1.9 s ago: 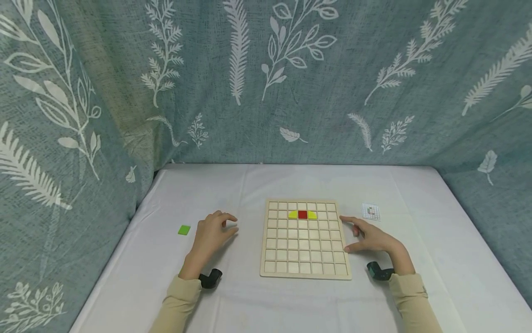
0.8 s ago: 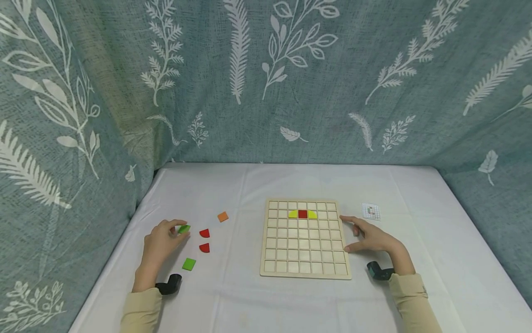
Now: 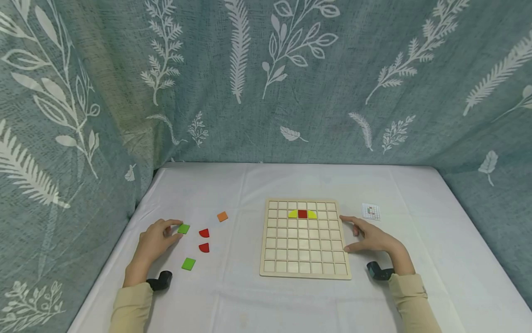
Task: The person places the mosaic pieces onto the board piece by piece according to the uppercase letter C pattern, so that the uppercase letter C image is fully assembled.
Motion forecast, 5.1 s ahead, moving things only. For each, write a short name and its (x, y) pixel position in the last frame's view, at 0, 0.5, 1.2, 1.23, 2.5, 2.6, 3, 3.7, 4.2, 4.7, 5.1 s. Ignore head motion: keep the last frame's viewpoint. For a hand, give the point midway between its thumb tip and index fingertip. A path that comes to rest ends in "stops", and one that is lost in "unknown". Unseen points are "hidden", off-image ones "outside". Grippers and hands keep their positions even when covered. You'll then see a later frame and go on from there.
green square tile: (184, 229) (184, 229) (193, 226) (193, 226) (232, 222) (234, 222) (246, 224) (265, 226) (278, 225) (286, 223) (289, 222)
left hand: (174, 228) (174, 228) (183, 226) (183, 226) (221, 222) (223, 222) (234, 223) (254, 224) (267, 223) (274, 221) (278, 220)

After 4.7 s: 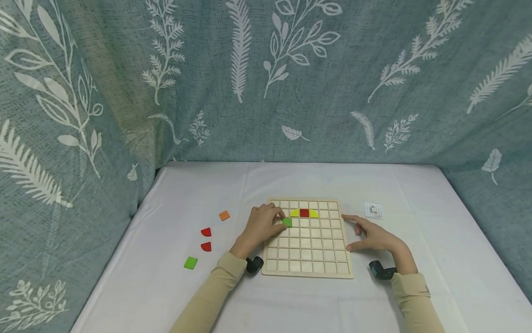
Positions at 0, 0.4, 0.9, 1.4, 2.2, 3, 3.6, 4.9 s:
left hand: (275, 221) (279, 219) (283, 220) (280, 220) (267, 225) (247, 230) (228, 233) (189, 252)

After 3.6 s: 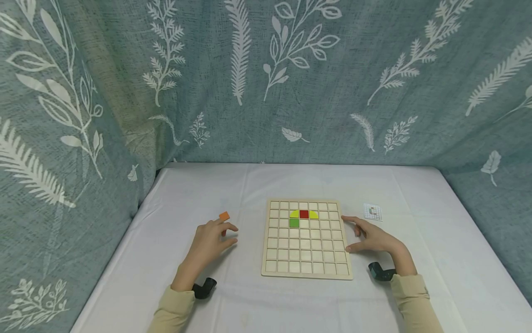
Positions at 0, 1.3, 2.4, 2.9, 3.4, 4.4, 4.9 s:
green square tile: (190, 264) (190, 264) (197, 262) (207, 258) (221, 255) (249, 250) (264, 247)
left hand: (228, 234) (189, 253) (187, 260) (198, 256) (210, 254) (237, 249) (252, 247)

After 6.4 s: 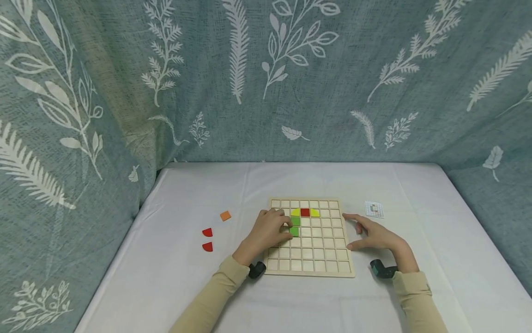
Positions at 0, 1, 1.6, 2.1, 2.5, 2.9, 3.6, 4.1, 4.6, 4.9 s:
red quarter-circle tile: (208, 232) (208, 232) (208, 232) (208, 232) (208, 232) (208, 232) (207, 231) (207, 232) (219, 232) (227, 232)
left hand: (282, 231) (281, 231) (266, 229) (249, 229) (235, 229) (217, 230) (200, 231) (201, 231) (212, 232) (221, 232)

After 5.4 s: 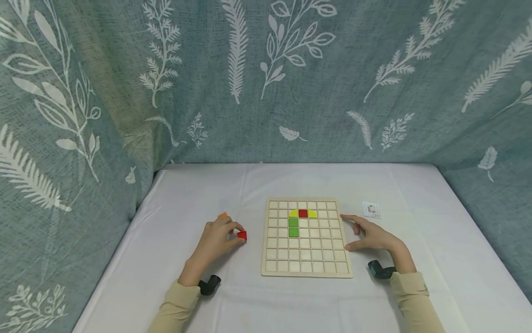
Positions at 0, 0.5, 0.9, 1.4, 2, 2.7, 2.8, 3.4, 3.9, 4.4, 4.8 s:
red quarter-circle tile: (243, 235) (258, 238) (270, 239) (283, 239) (294, 242) stops
left hand: (235, 235) (250, 237) (261, 238) (274, 239) (285, 241) (286, 241) (285, 241) (268, 238) (246, 230) (220, 222) (213, 219)

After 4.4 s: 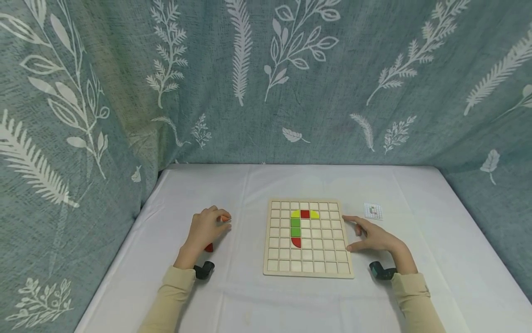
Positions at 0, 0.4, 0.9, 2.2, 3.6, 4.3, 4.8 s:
orange square tile: (225, 218) (226, 217) (226, 217) (249, 223) (285, 233) (300, 240) (306, 242)
left hand: (223, 220) (215, 218) (215, 217) (239, 223) (272, 232) (288, 238) (294, 240)

